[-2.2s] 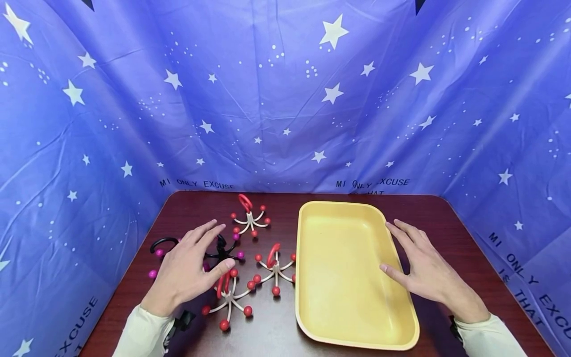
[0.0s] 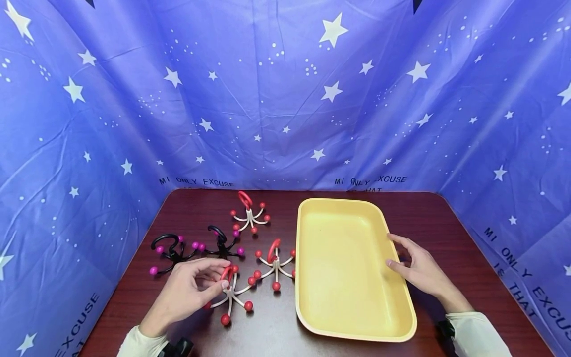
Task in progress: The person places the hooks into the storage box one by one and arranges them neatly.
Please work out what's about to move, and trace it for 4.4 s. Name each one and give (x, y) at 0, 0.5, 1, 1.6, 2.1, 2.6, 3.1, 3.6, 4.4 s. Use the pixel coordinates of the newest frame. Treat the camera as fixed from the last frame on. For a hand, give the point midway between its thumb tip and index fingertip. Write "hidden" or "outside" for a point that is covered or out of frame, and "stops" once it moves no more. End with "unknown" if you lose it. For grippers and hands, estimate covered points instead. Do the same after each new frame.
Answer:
white multi-prong hook with red top and red balls: (229, 291) (230, 290) (230, 291) (227, 282) (229, 273) (236, 257) (251, 241) (272, 227) (317, 220)
left hand: (232, 276) (231, 276) (229, 273) (224, 265) (227, 252) (236, 234) (252, 215) (279, 201) (329, 195)

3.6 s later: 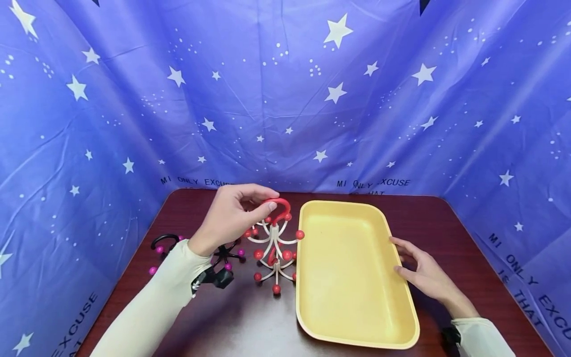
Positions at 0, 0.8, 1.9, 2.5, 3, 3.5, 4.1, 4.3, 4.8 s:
white multi-prong hook with red top and red balls: (274, 229) (319, 224) (351, 227) stops
left hand: (281, 203) (332, 197) (365, 203) (366, 206) (370, 207) (365, 199) (371, 195) (366, 195) (338, 200)

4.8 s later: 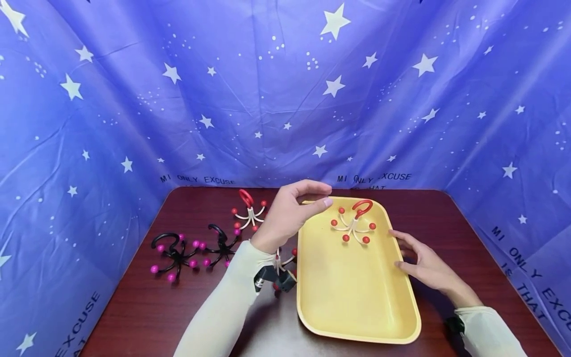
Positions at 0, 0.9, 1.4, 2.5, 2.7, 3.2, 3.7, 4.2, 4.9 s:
white multi-prong hook with red top and red balls: (279, 261) (279, 261) (279, 261) (273, 262) (271, 262) (268, 263) (263, 255) (259, 245) (260, 237)
left hand: (337, 197) (288, 225) (281, 242) (279, 244) (279, 244) (275, 242) (271, 233) (268, 224) (269, 213)

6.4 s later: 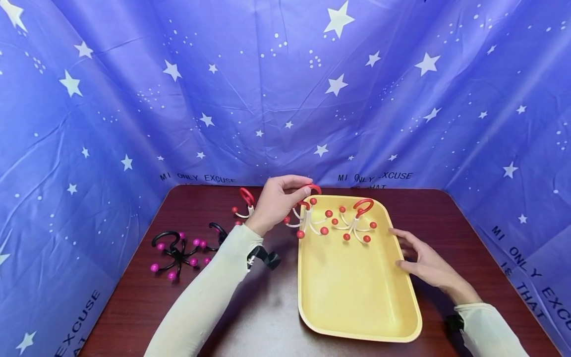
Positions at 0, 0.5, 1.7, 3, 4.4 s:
white multi-prong hook with red top and red balls: (308, 213) (320, 212) (329, 223) stops
left hand: (317, 186) (332, 187) (341, 202) (332, 196) (271, 190)

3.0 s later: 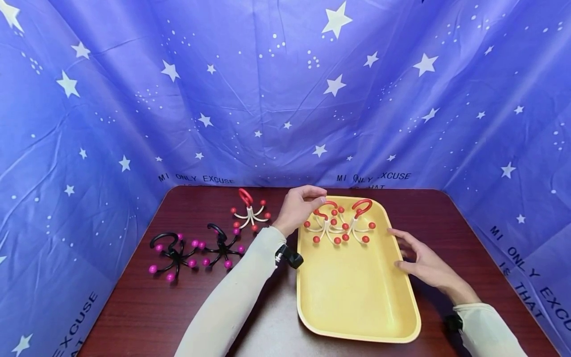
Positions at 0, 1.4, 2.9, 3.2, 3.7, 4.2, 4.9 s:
left hand: (331, 197) (269, 190) (222, 205) (222, 213) (225, 221) (222, 226) (221, 228)

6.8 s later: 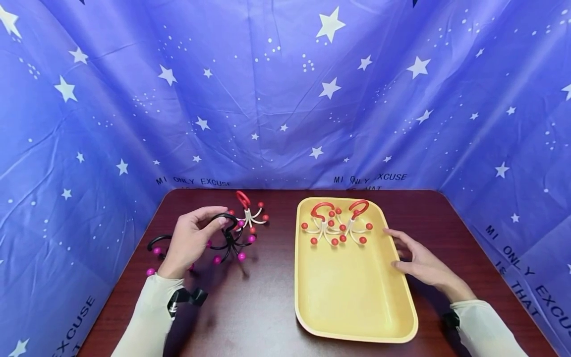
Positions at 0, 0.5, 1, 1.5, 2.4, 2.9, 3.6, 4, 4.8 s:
black multi-prong hook with magenta balls: (230, 239) (242, 232) (260, 225) (276, 226) (312, 235) (331, 246) (349, 256) (359, 260) (366, 267)
left hand: (229, 215) (242, 207) (264, 199) (284, 200) (327, 210) (350, 222) (373, 235) (386, 242) (393, 251)

